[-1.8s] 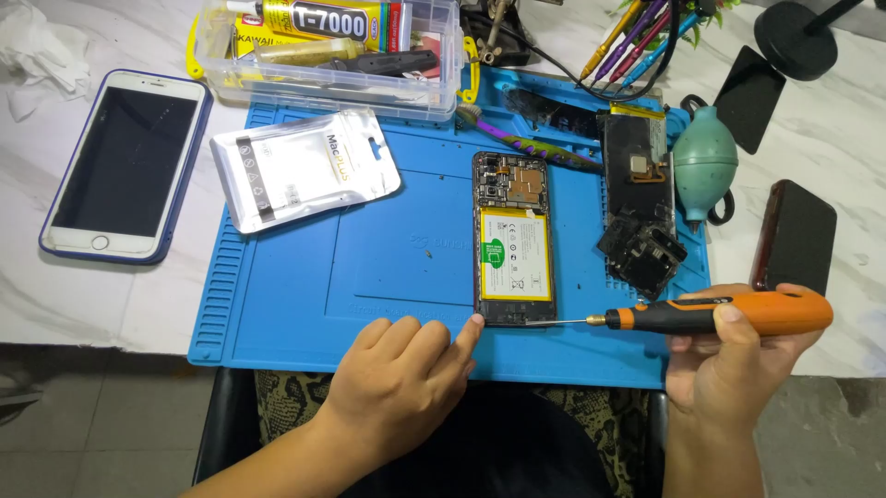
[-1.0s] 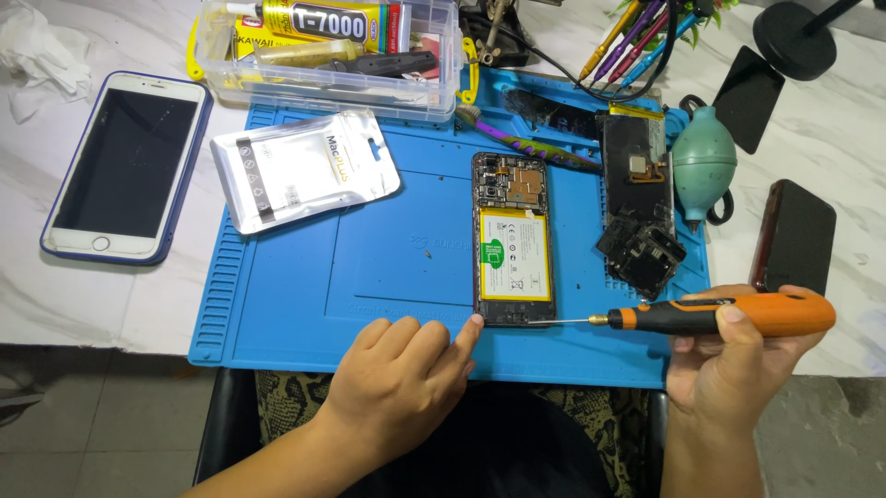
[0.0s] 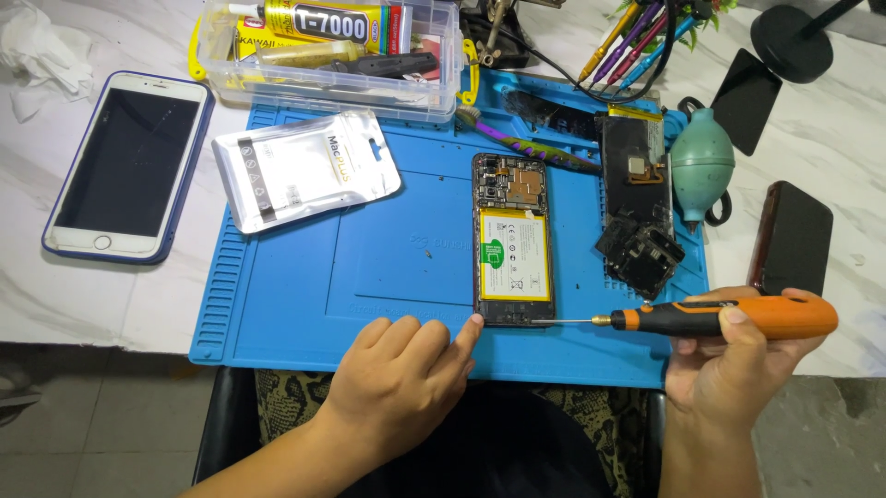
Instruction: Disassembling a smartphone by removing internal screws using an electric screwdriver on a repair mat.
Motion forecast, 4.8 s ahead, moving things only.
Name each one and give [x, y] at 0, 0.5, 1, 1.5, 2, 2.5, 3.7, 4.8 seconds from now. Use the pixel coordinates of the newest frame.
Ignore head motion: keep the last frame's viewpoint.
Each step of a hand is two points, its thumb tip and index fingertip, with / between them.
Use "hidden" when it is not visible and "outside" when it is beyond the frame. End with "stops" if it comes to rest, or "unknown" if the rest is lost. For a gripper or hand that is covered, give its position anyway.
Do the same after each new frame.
orange and black electric screwdriver: [702, 318] [699, 319] [694, 315] [690, 314] [689, 314] [685, 314] [683, 315] [841, 364]
left hand: [467, 354]/[477, 324] [465, 354]/[480, 324] [469, 355]/[480, 324] [466, 353]/[480, 323] [468, 353]/[478, 323] [469, 351]/[479, 324] [471, 353]/[481, 323] [517, 257]/[563, 268]
right hand: [729, 312]/[781, 306] [726, 312]/[775, 303] [721, 306]/[770, 295] [719, 305]/[766, 290] [715, 303]/[765, 289] [715, 303]/[763, 288] [712, 306]/[763, 289] outside

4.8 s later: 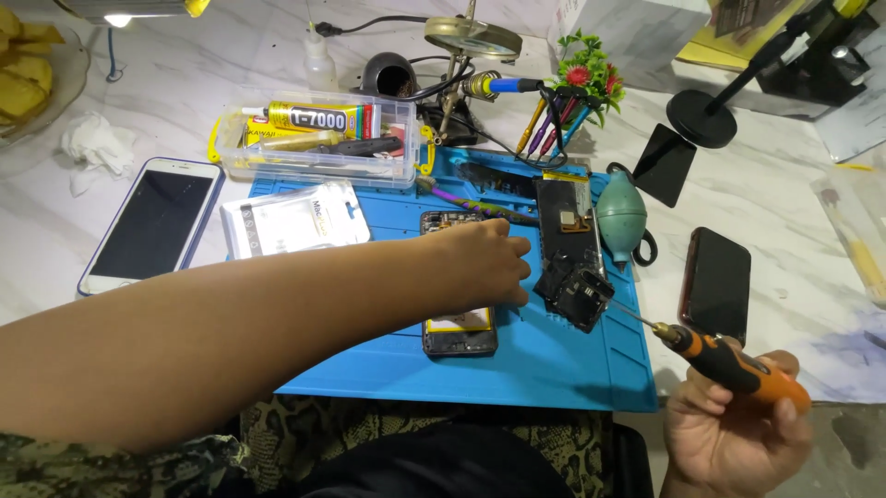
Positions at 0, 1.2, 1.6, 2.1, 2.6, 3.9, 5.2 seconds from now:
orange and black electric screwdriver: [723, 365] [524, 380] [494, 380] [499, 382] [503, 386] [509, 396] [508, 397]
opened smartphone with exposed yellow-edged battery: [458, 313] [425, 308] [428, 313] [425, 316] [427, 321] [432, 326] [436, 328]
left hand: [467, 292]/[508, 300] [423, 296]/[420, 248] [425, 298]/[429, 261] [433, 307]/[428, 263] [435, 311]/[430, 266] [438, 319]/[431, 268] [439, 321]/[437, 270]
right hand: [780, 405]/[775, 368] [505, 410]/[552, 351] [481, 400]/[505, 340] [495, 406]/[515, 343] [501, 411]/[523, 346] [508, 430]/[523, 359] [511, 428]/[522, 362]

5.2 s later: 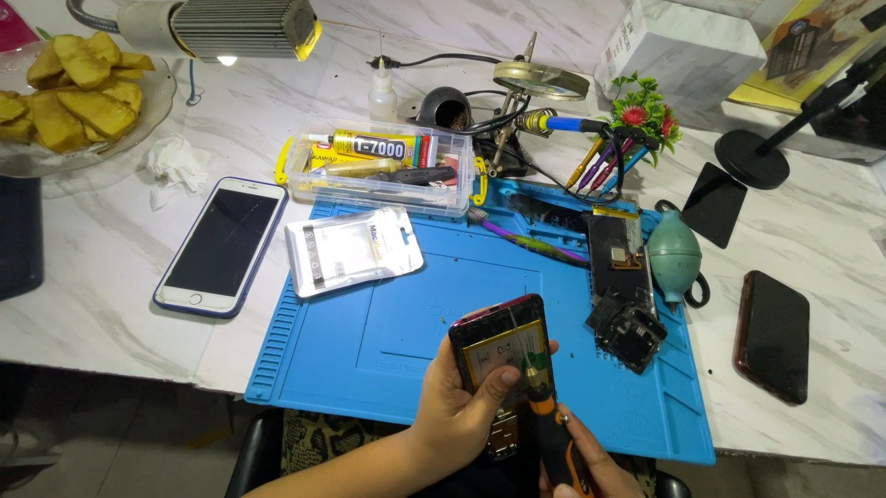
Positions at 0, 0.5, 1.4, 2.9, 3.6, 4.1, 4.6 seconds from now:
orange and black electric screwdriver: [556, 444] [556, 445] [553, 449] [546, 454] stops
left hand: [511, 371]/[506, 316] [509, 372]/[504, 320] [496, 367]/[508, 319] [491, 368]/[503, 315] stops
right hand: [561, 478]/[570, 407] [563, 478]/[570, 407] [555, 485]/[566, 409] [546, 489]/[559, 412] outside/[553, 417] outside/[557, 418] [544, 484]/[559, 417]

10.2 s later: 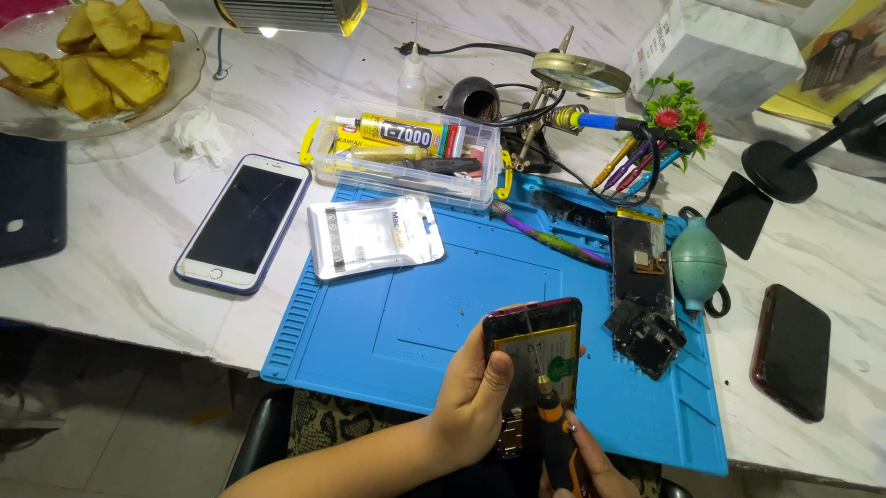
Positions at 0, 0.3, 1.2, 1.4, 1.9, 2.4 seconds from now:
left hand: [501, 356]/[541, 314] [501, 356]/[541, 319] [502, 345]/[540, 314] [503, 346]/[539, 314] [503, 348]/[539, 312] [529, 362]/[543, 313]

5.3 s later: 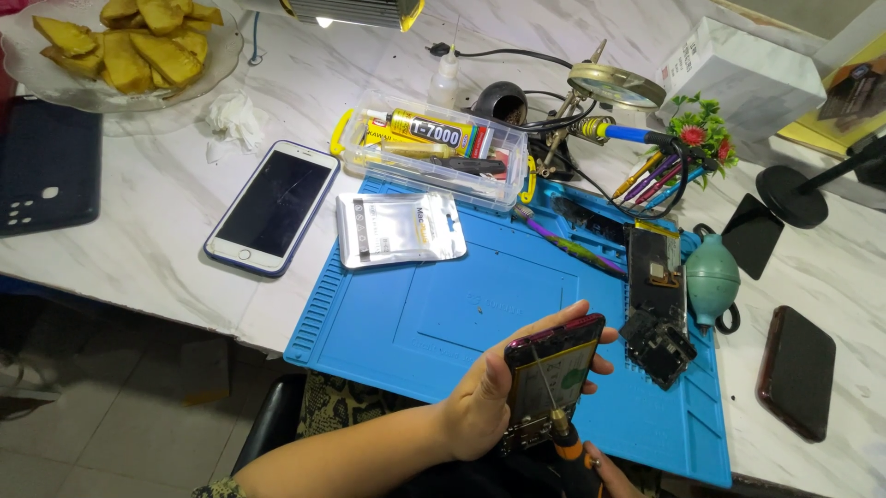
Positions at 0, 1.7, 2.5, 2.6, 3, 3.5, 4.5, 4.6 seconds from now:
right hand: [598, 476]/[589, 442] [590, 494]/[578, 444] outside/[575, 441] stops

